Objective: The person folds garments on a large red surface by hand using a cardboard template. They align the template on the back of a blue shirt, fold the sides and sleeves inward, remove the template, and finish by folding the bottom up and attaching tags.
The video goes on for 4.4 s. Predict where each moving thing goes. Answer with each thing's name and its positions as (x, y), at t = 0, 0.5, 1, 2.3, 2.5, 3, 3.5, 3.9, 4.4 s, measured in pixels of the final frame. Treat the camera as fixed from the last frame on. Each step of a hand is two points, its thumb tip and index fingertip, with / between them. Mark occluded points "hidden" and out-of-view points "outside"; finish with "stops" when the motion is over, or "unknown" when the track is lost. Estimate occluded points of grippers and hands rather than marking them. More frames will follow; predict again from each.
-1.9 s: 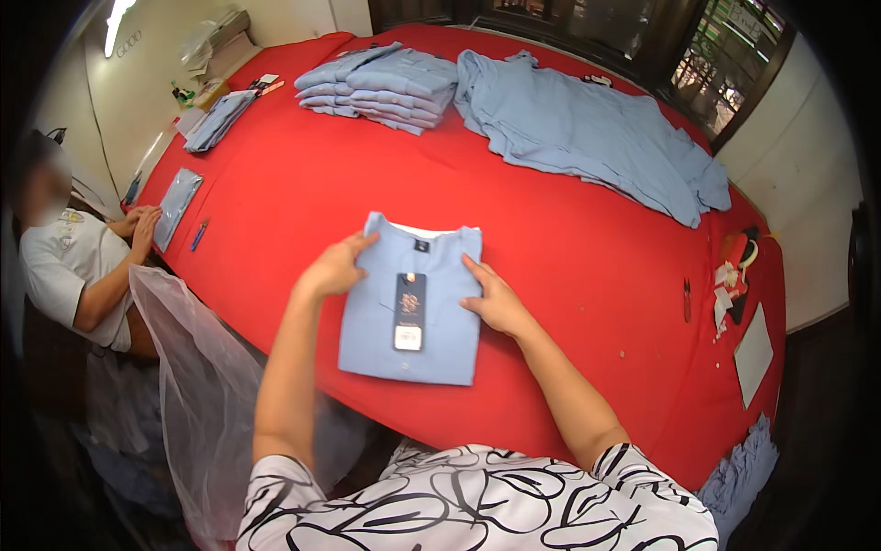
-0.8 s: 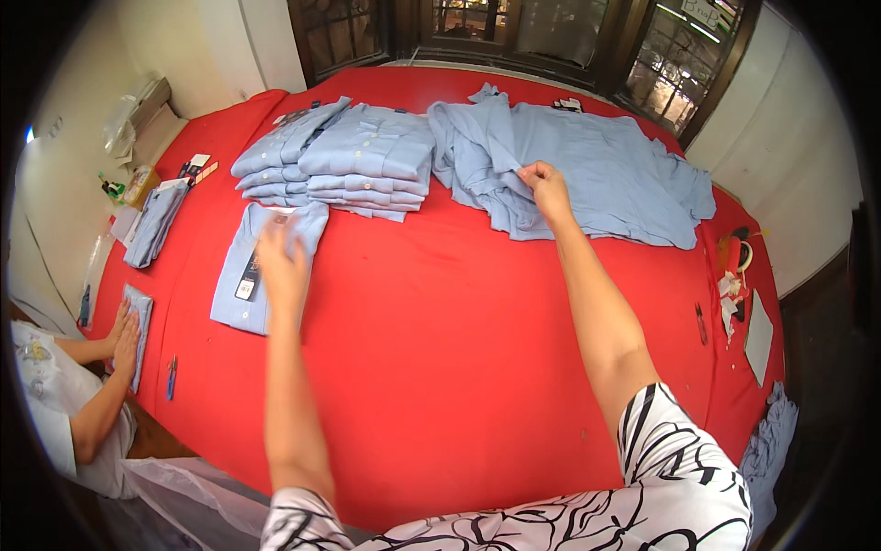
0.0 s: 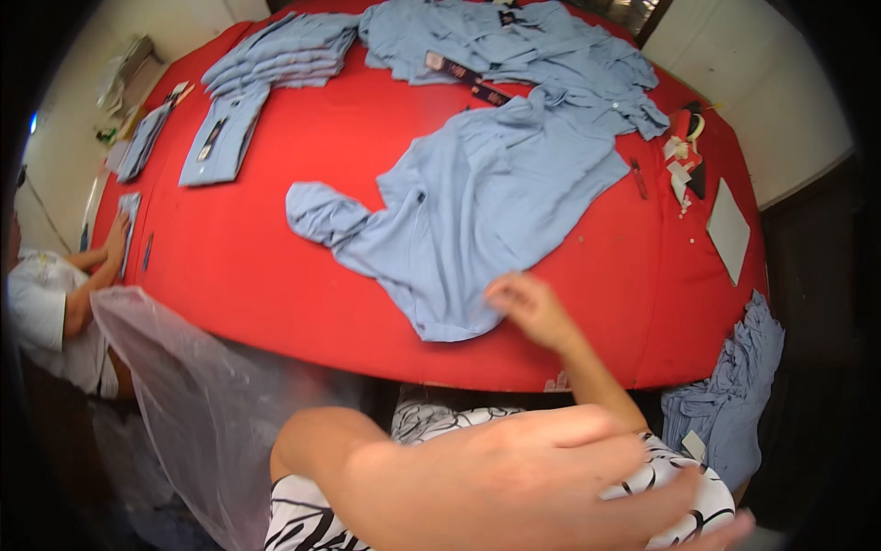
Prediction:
light blue long-sleeved shirt with hang tag: (475, 207) (475, 207) (455, 217) (500, 288) (494, 283) (499, 260) (512, 247) (523, 259) (488, 256)
navy blue hang tag: (489, 94) (489, 94) (489, 94) (489, 94) (483, 163) (505, 150) outside (530, 25) (530, 25)
left hand: (638, 523)/(668, 498) (361, 315)/(331, 288) (361, 297)/(321, 267) (428, 339)/(417, 329) (430, 294)/(415, 269) (465, 229)/(459, 212) (458, 230)/(453, 221) (465, 223)/(459, 218) (398, 167)/(403, 163)
right hand: (495, 297)/(491, 294) (507, 297)/(517, 271) (467, 193)/(462, 179) (514, 165)/(518, 153) (495, 155)/(499, 144) (511, 140)/(513, 140) outside (558, 173)/(564, 163) (610, 244)/(605, 238)

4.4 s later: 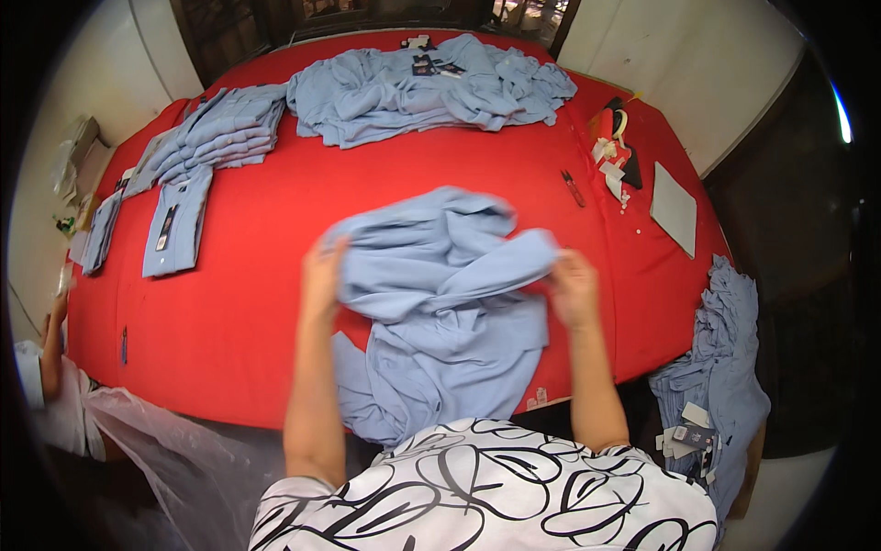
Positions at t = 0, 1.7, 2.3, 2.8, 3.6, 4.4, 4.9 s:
light blue long-sleeved shirt with hang tag: (443, 303) (414, 298) (403, 284) (401, 269) (410, 273) stops
left hand: (344, 238)/(349, 232) (288, 389)/(268, 370) (272, 315)/(268, 302) (268, 197)/(258, 185) (264, 272)/(258, 252) (260, 362)/(241, 345) (260, 363)/(242, 349)
right hand: (554, 263)/(549, 259) (591, 334)/(594, 324) (540, 229)/(538, 218) (534, 146)/(542, 138) (586, 200)/(593, 189) (576, 298)/(590, 278) (656, 205)/(672, 203)

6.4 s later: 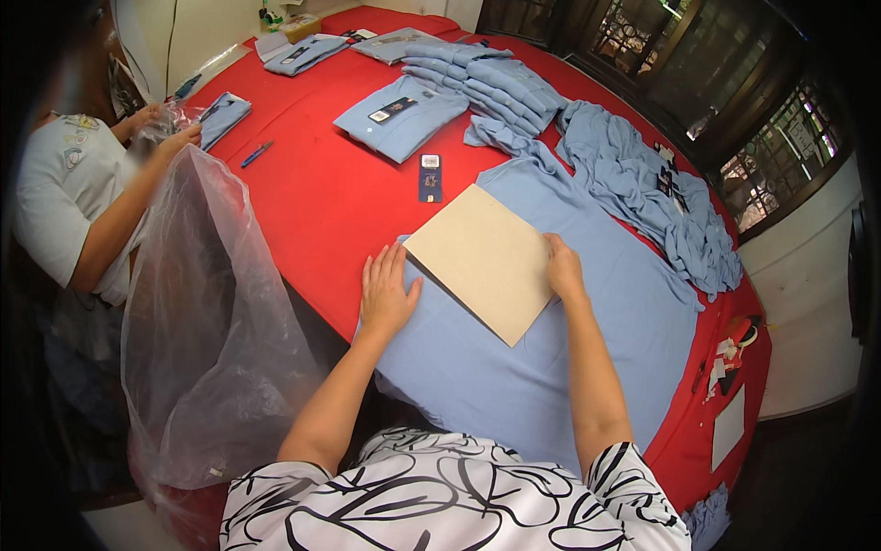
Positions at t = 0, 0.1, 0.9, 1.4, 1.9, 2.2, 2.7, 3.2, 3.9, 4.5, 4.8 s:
light blue long-sleeved shirt with hang tag: (551, 317) (551, 317) (551, 317) (532, 316) (529, 321) (525, 329) (529, 341) (528, 356) (523, 348) (528, 338) (527, 338)
left hand: (417, 279)/(400, 246) (417, 278)/(400, 247) (495, 268)/(488, 231) (495, 274)/(482, 232) (485, 276)/(475, 232) (462, 258)/(459, 223) (469, 255)/(475, 239) (457, 256)/(460, 240) (451, 260)/(452, 249) (454, 264)/(464, 257) (453, 269)/(454, 250)
right hand: (554, 251)/(545, 235) (556, 247)/(546, 232) (558, 252)/(548, 234) (560, 214)/(567, 195) (523, 193)/(520, 177) (465, 225)/(472, 204) (655, 297)/(656, 278) (671, 424)/(677, 412) (639, 348)/(653, 337) (440, 404)/(426, 374) (581, 351)/(585, 308)

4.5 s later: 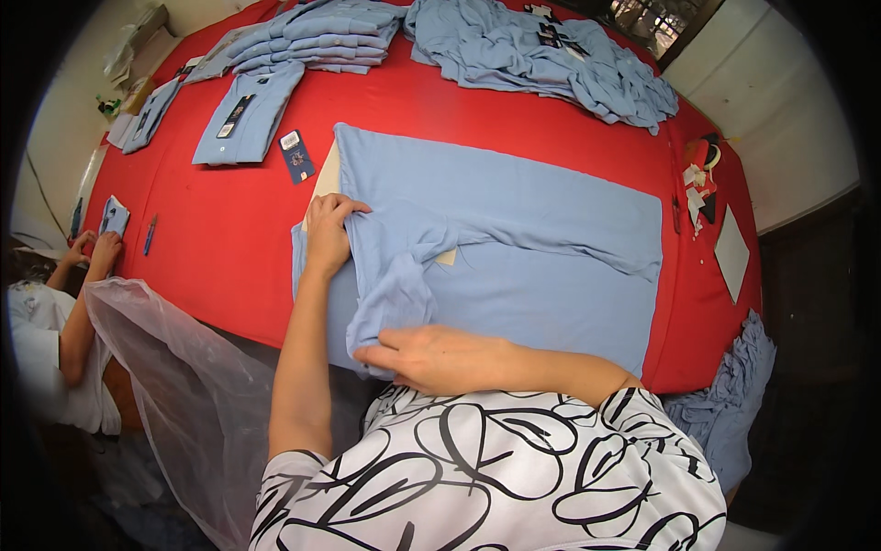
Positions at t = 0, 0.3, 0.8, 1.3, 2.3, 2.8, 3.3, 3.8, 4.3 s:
light blue long-sleeved shirt with hang tag: (475, 255) (472, 257) (484, 260) (475, 262) (532, 217) (500, 217) (503, 210) (481, 203) (495, 222)
left hand: (358, 224)/(365, 211) (361, 228)/(353, 210) (371, 235)/(359, 195) (328, 176)/(343, 200) (346, 179)/(338, 172) (339, 179)/(328, 173) (353, 184)/(345, 171) (386, 203)/(389, 186) (375, 193)/(364, 180)
right hand: (401, 375)/(371, 354) (519, 250)/(501, 203) (552, 213)/(557, 196) (390, 374)/(383, 368) (674, 214)/(671, 215) (634, 223)/(645, 209) (621, 211)/(630, 193) (429, 67)/(439, 61) (575, 250)/(579, 248)

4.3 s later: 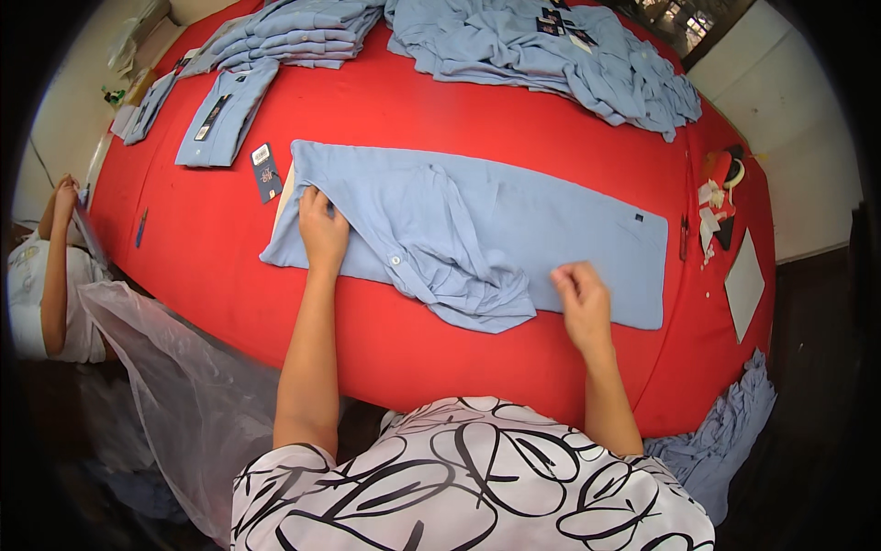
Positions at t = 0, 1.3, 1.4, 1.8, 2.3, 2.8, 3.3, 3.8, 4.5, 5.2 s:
light blue long-sleeved shirt with hang tag: (461, 237) (483, 232) (492, 236) (469, 231) (443, 223) (451, 223) (448, 226) (445, 222) (429, 220) (400, 216)
left hand: (337, 199)/(327, 184) (472, 233)/(471, 191) (501, 255)/(503, 214) (507, 266)/(509, 218) (490, 249)/(493, 219) (489, 264)/(491, 243) (568, 215)/(578, 213) (584, 205)/(593, 189) (496, 192)/(494, 204) (396, 171)/(412, 180)
right hand: (549, 277)/(556, 275) (639, 299)/(662, 296) (637, 297)/(663, 296) (615, 259)/(636, 220) (560, 254)/(563, 233) (584, 235)/(586, 225) (576, 243)/(581, 241) (558, 238)/(550, 218) (543, 257)/(533, 225) (481, 221)/(490, 217)

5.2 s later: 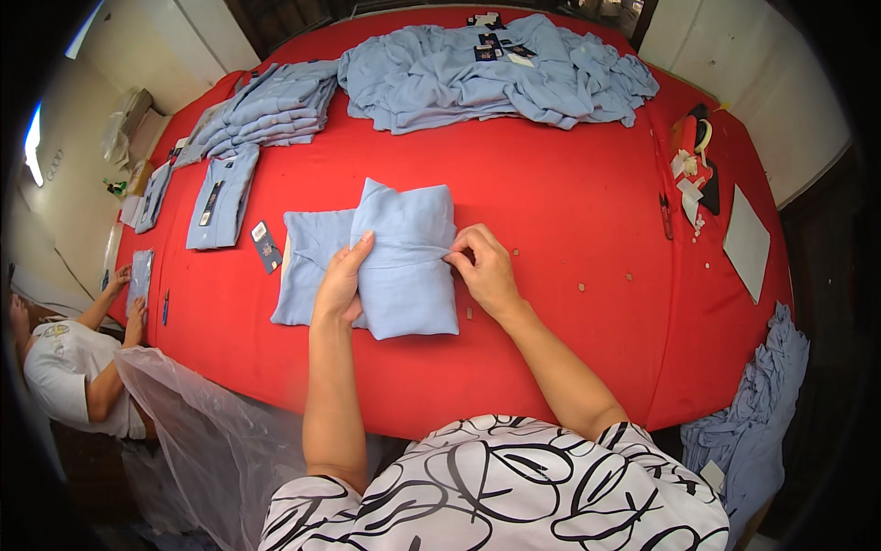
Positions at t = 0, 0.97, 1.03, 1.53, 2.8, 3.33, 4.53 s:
light blue long-sleeved shirt with hang tag: (379, 266) (348, 273) (351, 273) (374, 280) (470, 264) (474, 262) (489, 244)
left hand: (364, 229)/(384, 232) (290, 253)/(283, 252) (288, 253)/(283, 254) (308, 268)/(301, 277) (404, 297)/(371, 270) (394, 276)/(378, 248) (456, 316)/(420, 280)
right hand: (452, 255)/(459, 249) (394, 280)/(394, 271) (395, 278)/(396, 271) (446, 267)/(444, 263) (516, 231)/(528, 234) (472, 324)/(471, 289) (565, 289)/(577, 266)

